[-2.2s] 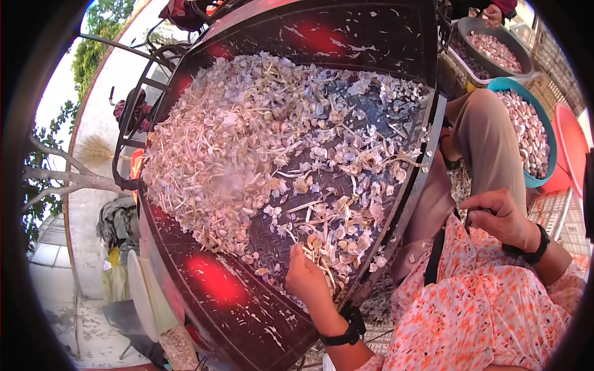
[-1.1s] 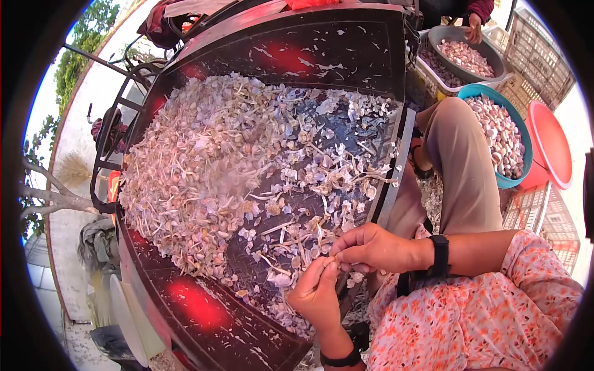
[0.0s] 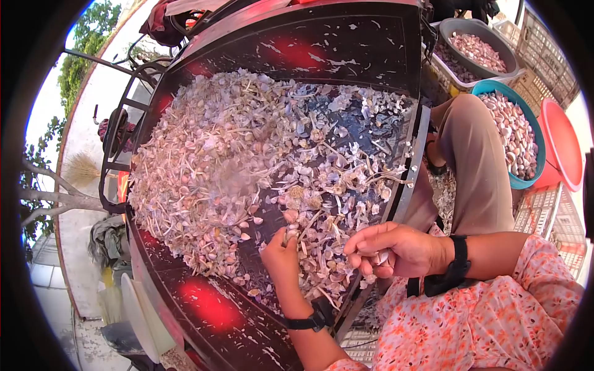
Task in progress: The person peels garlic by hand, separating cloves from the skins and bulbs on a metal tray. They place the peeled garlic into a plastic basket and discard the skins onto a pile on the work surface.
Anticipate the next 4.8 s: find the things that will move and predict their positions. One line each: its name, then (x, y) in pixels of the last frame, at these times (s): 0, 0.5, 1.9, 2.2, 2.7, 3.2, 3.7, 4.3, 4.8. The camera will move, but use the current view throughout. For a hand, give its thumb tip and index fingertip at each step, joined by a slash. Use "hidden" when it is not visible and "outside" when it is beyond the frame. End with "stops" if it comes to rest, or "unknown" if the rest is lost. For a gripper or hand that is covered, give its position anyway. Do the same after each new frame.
handful of garlic cloves: (377, 257) (374, 254) (364, 250) hidden hidden hidden (399, 268) (402, 252) (403, 247)
white garlic piece: (291, 234) (281, 246) (304, 241) (317, 249) (327, 254) (339, 262) (357, 272) (371, 258) (374, 260)
left hand: (292, 241)/(282, 228) (283, 245)/(277, 238) (304, 246)/(298, 238) (319, 255)/(310, 242) unknown
right hand: (362, 245)/(349, 251) (356, 245)/(343, 248) (342, 238)/(334, 240) (323, 249)/(317, 248) unknown

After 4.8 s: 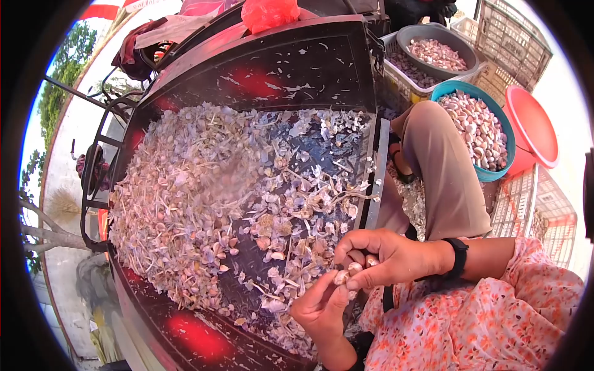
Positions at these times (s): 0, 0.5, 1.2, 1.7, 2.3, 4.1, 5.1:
handful of garlic cloves: (368, 262) (384, 252) (496, 117) (446, 218) (407, 240) hidden hidden
white garlic piece: (342, 277) (362, 265) (387, 254) (436, 222) hidden hidden hidden
left hand: (342, 285)/(329, 269) (367, 270)/(356, 258) (390, 255)/(378, 244) (429, 235)/(420, 220) (268, 243)/(261, 236) (502, 354)/(511, 332) (321, 248)/(320, 242)
right hand: (351, 287)/(346, 271) (367, 274)/(358, 264) (490, 120)/(491, 123) (439, 192)/(425, 209) (387, 229)/(377, 241) (548, 296)/(533, 295) (490, 137)/(481, 140)

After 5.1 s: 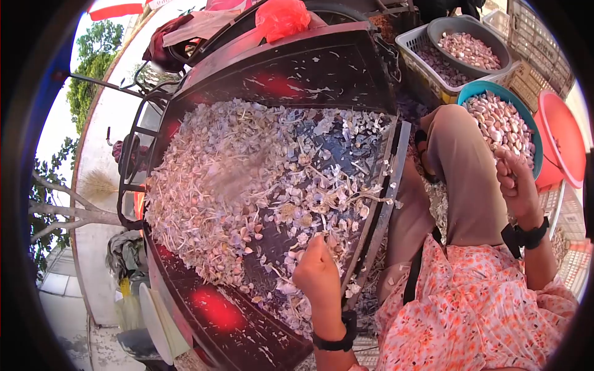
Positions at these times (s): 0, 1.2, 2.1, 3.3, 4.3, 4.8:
handful of garlic cloves: hidden (302, 291) hidden (345, 272) (362, 246) (352, 245)
left hand: (326, 245)/(326, 239) (260, 250)/(254, 244) (263, 239)/(259, 236) outside (290, 213)/(290, 209) (271, 233)/(268, 233)
right hand: (508, 152)/(498, 154) (294, 287)/(289, 294) outside/(264, 370) (338, 258)/(331, 270) (349, 235)/(340, 240) (337, 237)/(329, 242)

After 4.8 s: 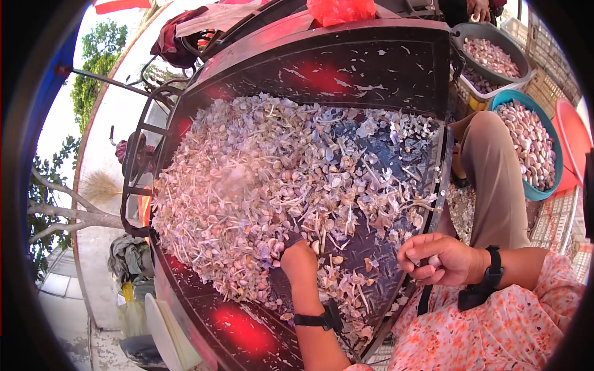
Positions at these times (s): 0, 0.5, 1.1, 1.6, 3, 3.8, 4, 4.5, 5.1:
handful of garlic cloves: (429, 261) (399, 245) (479, 345) (478, 361) (464, 272) hidden hidden hidden hidden
left hand: (308, 245)/(304, 245) (375, 260)/(371, 248) (311, 228)/(307, 224) (324, 245)/(319, 242) outside outside outside (273, 285)/(271, 282) (275, 259)/(275, 262)
right hand: (412, 253)/(402, 258) (381, 251)/(376, 250) (499, 370)/outside outside (455, 259)/(448, 273) outside outside (402, 317)/(395, 322) (369, 295)/(364, 301)

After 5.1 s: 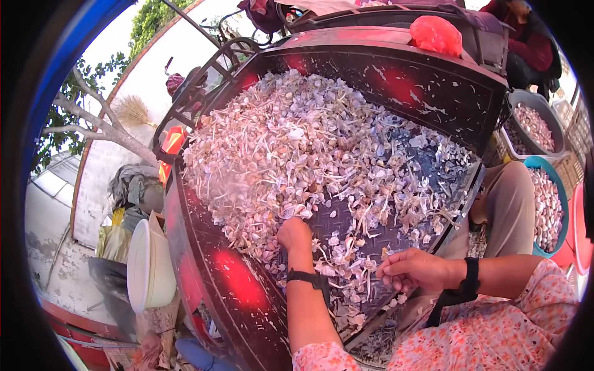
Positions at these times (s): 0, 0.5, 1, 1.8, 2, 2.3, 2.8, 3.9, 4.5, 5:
small white garlic clove: hidden hidden hidden (301, 282) (310, 282) (324, 304) hidden hidden hidden hidden
pale garlic clove: hidden hidden hidden hidden hidden (336, 244) (363, 259) (420, 267) (456, 237) (435, 236)
left hand: (299, 223)/(297, 227) (288, 266)/(282, 261) (288, 283)/(285, 277) (300, 289)/(297, 283) (308, 285)/(301, 276) (320, 314)/(303, 300) outside outside/(351, 366) (297, 207)/(294, 210) (323, 227)/(317, 220)
right hand: (388, 271)/(380, 277) (350, 245)/(343, 245) (327, 236)/(321, 233) (347, 238)/(343, 238) (349, 244)/(347, 242) (343, 244)/(339, 243) (366, 253)/(352, 257) (411, 259)/(401, 261) (450, 225)/(441, 225) (429, 223)/(419, 223)

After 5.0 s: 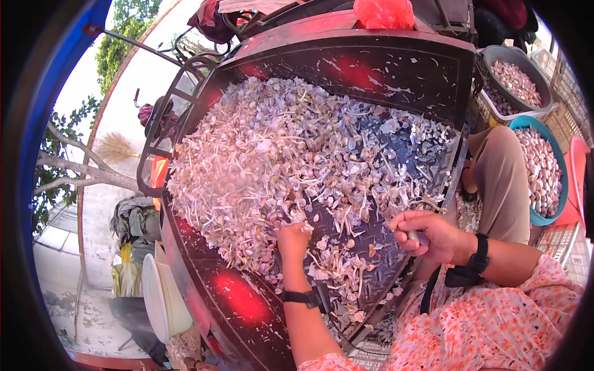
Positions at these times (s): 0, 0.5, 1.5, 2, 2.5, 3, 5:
garlic piece with papery skin: (305, 227) (340, 241) (352, 251) (348, 255) (354, 255) (354, 259) hidden
slender white garlic clove: hidden hidden hidden (340, 250) (341, 264) (338, 270) hidden
left hand: (308, 233)/(302, 226) (345, 248)/(336, 235) (348, 263)/(346, 244) (345, 256)/(341, 247) (351, 265)/(348, 258) (348, 269)/(347, 266) unknown
right hand: (403, 224)/(393, 225) (347, 245)/(342, 234) (352, 242)/(347, 253) (348, 257)/(341, 245) (351, 260)/(349, 260) (356, 266)/(348, 265) unknown

